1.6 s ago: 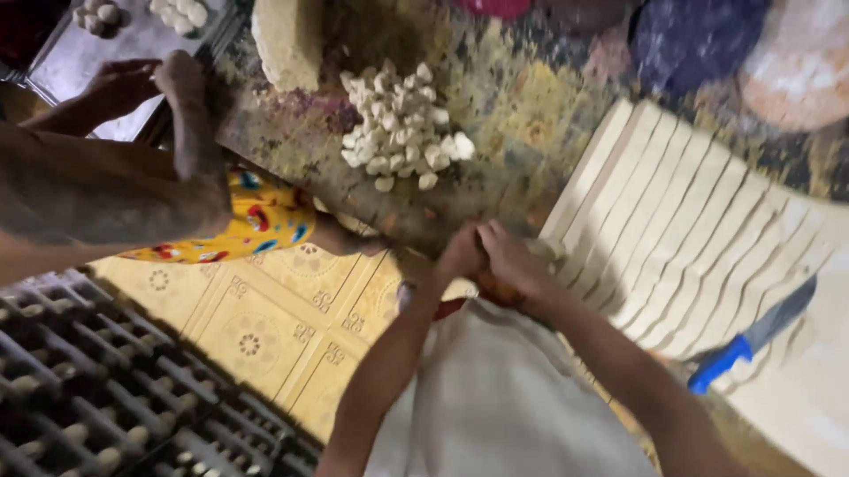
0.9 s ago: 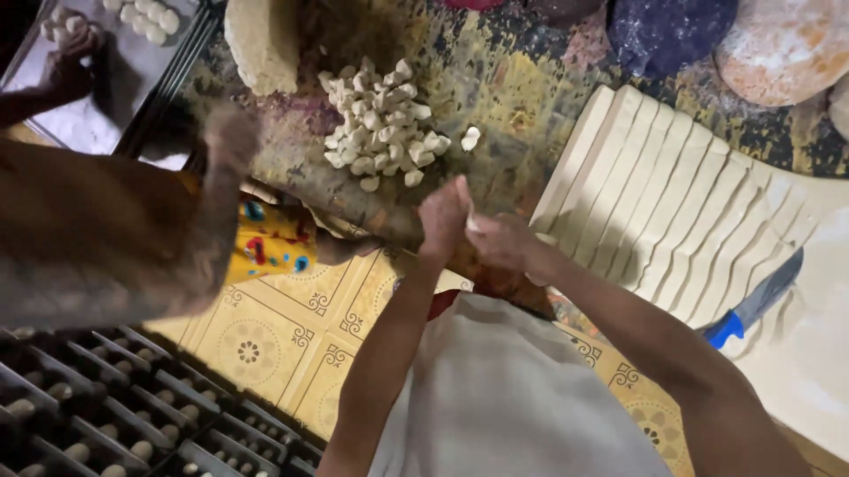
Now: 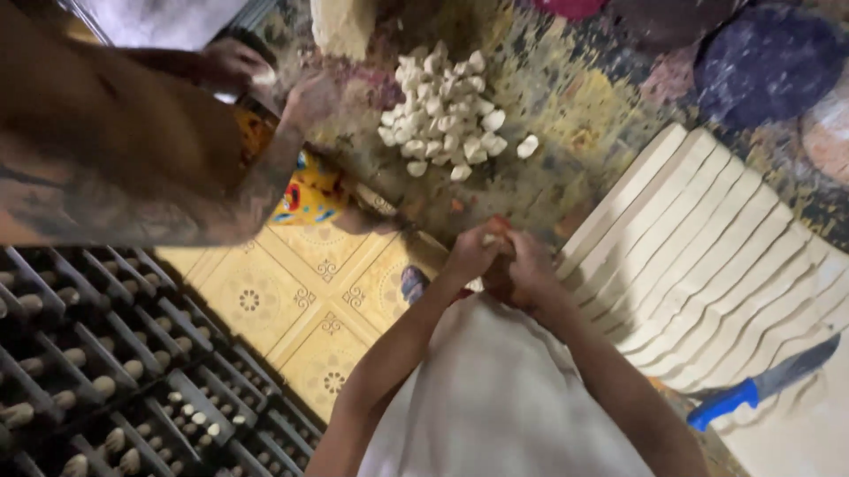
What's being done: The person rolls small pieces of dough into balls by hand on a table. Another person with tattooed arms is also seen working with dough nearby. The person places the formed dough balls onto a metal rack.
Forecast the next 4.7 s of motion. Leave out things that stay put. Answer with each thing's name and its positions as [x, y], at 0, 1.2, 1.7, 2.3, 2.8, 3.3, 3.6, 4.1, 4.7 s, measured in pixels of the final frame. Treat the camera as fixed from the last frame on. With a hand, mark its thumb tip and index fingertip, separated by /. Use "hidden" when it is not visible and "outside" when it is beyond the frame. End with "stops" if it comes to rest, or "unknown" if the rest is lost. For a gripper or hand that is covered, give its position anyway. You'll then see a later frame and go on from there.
short dough strip: [494, 241] hidden [514, 226] hidden hidden hidden [476, 292] hidden hidden
left hand: [503, 242]/[495, 240] [502, 229]/[494, 243] [500, 201]/[484, 168] [502, 233]/[491, 250] [505, 238]/[499, 207] [503, 236]/[491, 255] [512, 221]/[496, 223] [571, 285]/[565, 276] [577, 258]/[577, 245]
right hand: [506, 265]/[500, 248] [488, 270]/[498, 251] [500, 229]/[498, 235] [509, 275]/[504, 270] [513, 272]/[514, 230] [512, 275]/[506, 265] [491, 309]/[497, 307] [576, 272]/[566, 272] [646, 253]/[640, 243]

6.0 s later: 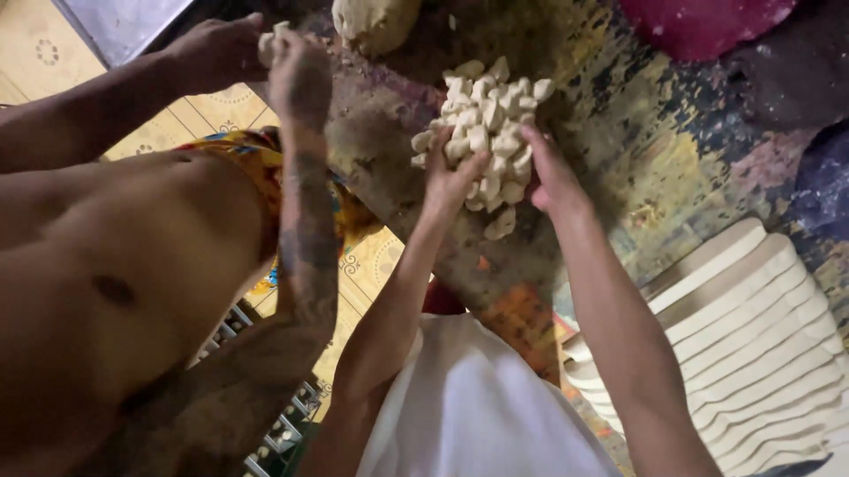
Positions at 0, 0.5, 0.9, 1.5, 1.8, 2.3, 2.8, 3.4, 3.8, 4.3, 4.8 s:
pile of small dough pieces: [486, 133] [479, 66] stops
long dough strip: [683, 272] [683, 272] [683, 272] [646, 282] [671, 299] [521, 301] [542, 292] [576, 315] [588, 322] [596, 314] [604, 317]
left hand: [486, 154]/[447, 126] [470, 189]/[466, 154] [526, 169]/[545, 138] [768, 262]/[777, 251] [786, 343]/[816, 340] [455, 297]/[445, 286] [509, 318]/[511, 293] [525, 350]/[528, 331] [504, 305]/[505, 274] [474, 324]/[475, 304] [485, 349]/[475, 354]
right hand: [521, 116]/[520, 115] [542, 76]/[566, 40] [640, 304]/[646, 291] outside [839, 333]/outside [655, 401]/[674, 388] [594, 397]/[608, 381] [671, 424]/[671, 392] [503, 316]/[523, 294] [484, 334]/[485, 309] [488, 369]/[488, 352]

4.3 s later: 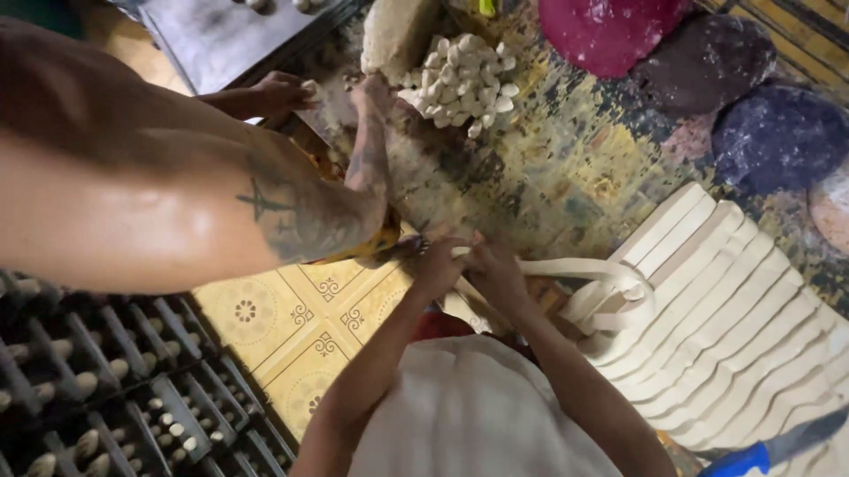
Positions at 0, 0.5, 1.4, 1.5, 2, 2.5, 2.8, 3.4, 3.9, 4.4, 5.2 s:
long dough strip: [577, 268] [584, 265] [590, 269] [592, 274] [593, 269] [598, 273] [600, 276] [599, 280] [596, 279] [584, 282] [579, 284]
left hand: [467, 254]/[467, 242] [476, 259]/[469, 278] [478, 260]/[469, 280] [478, 260]/[467, 279] [486, 252]/[475, 230] [481, 243]/[473, 262] [471, 221]/[452, 199] [481, 237]/[476, 257] [489, 262]/[485, 263] [467, 214]/[458, 209] [471, 221]/[463, 224]
right hand: [476, 266]/[475, 238] [482, 296]/[482, 284] [477, 297]/[479, 275] [478, 295]/[482, 287] [490, 272]/[492, 244] [487, 296]/[490, 289] [484, 253]/[488, 241] [481, 289]/[491, 288] [498, 287]/[494, 262] [467, 287]/[481, 277] [483, 281]/[488, 286]

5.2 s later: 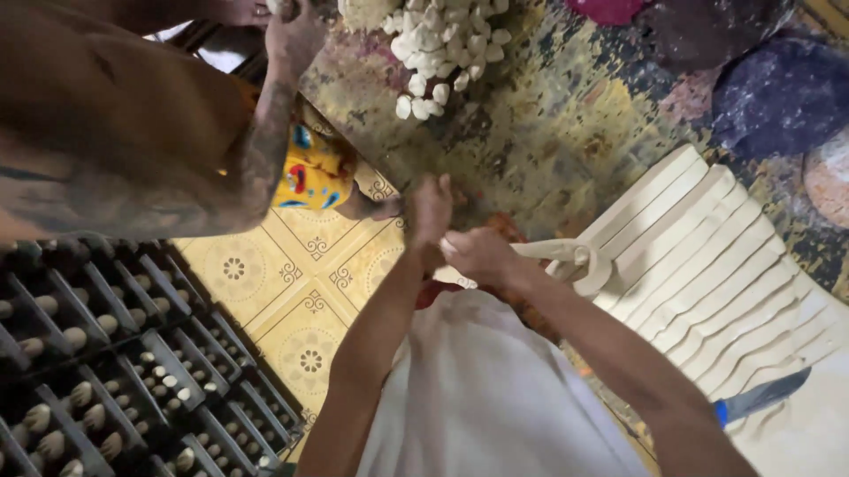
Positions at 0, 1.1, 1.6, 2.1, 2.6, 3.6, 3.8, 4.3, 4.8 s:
long dough strip: [561, 250] [570, 256] [564, 256] [563, 259] [561, 272] [558, 274] [560, 273] [558, 270] [555, 283]
left hand: [450, 185]/[442, 188] [476, 235]/[467, 209] [458, 184]/[452, 191] [474, 211]/[466, 230] [468, 228]/[464, 204] [472, 221]/[464, 240] [465, 186]/[451, 196] [477, 217]/[467, 238] [479, 231]/[476, 218]
right hand: [460, 247]/[465, 252] [467, 239]/[471, 217] [467, 246]/[466, 247] [466, 253]/[472, 239] [473, 236]/[468, 215] [466, 256]/[474, 248] [458, 250]/[464, 248] [471, 254]/[478, 236] [483, 240]/[476, 217]

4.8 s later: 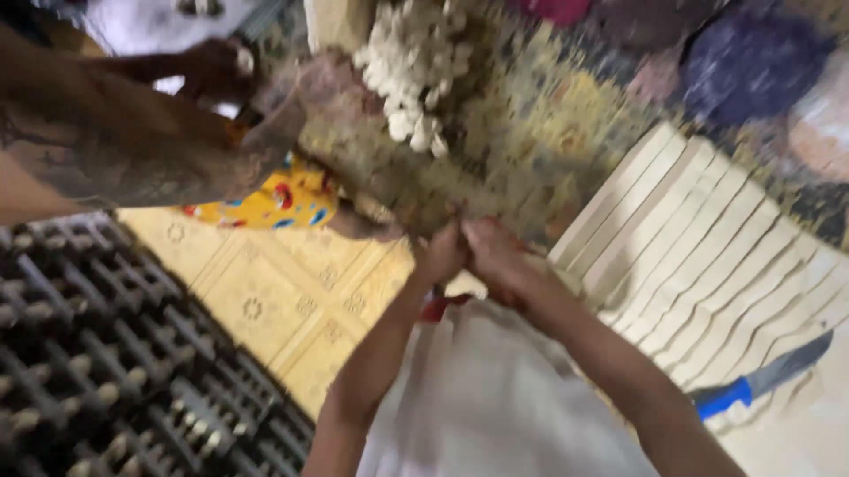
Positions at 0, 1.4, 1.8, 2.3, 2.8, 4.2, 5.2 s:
long dough strip: [547, 272] [474, 248] [471, 242] [467, 235] hidden hidden hidden
left hand: [467, 230]/[463, 218] [461, 195]/[451, 206] [468, 227]/[465, 231] [463, 181]/[455, 188] [469, 216]/[461, 233] [475, 230]/[474, 212] [480, 239]/[476, 221]
right hand: [469, 239]/[460, 218] [468, 251]/[479, 250] [475, 252]/[470, 223] [483, 241]/[483, 239] [470, 249]/[469, 239] [456, 249]/[462, 221] [464, 256]/[464, 223]

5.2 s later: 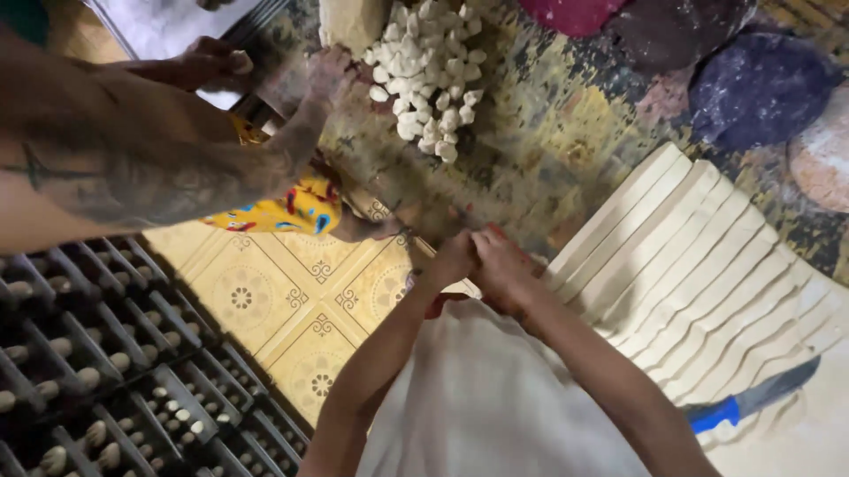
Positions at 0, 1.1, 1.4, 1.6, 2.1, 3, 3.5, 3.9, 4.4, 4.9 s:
long dough strip: hidden hidden [450, 263] [493, 204] [485, 222] [469, 256] [443, 265] [420, 274] [519, 271] hidden
left hand: [484, 251]/[481, 233] [477, 226]/[468, 246] [454, 193]/[445, 208] [460, 201]/[445, 179] [467, 223]/[460, 241] [458, 213]/[455, 233] [474, 244]/[465, 256] [442, 198]/[432, 205] [521, 273]/[516, 268] [642, 246]/[631, 242]
right hand: [469, 268]/[470, 234] [480, 265]/[478, 246] [458, 267]/[458, 260] [472, 233]/[476, 207] [478, 263]/[480, 259] [462, 267]/[469, 264] [480, 273]/[474, 249] [425, 282]/[434, 282] [543, 274]/[542, 278] [765, 265]/[761, 257]

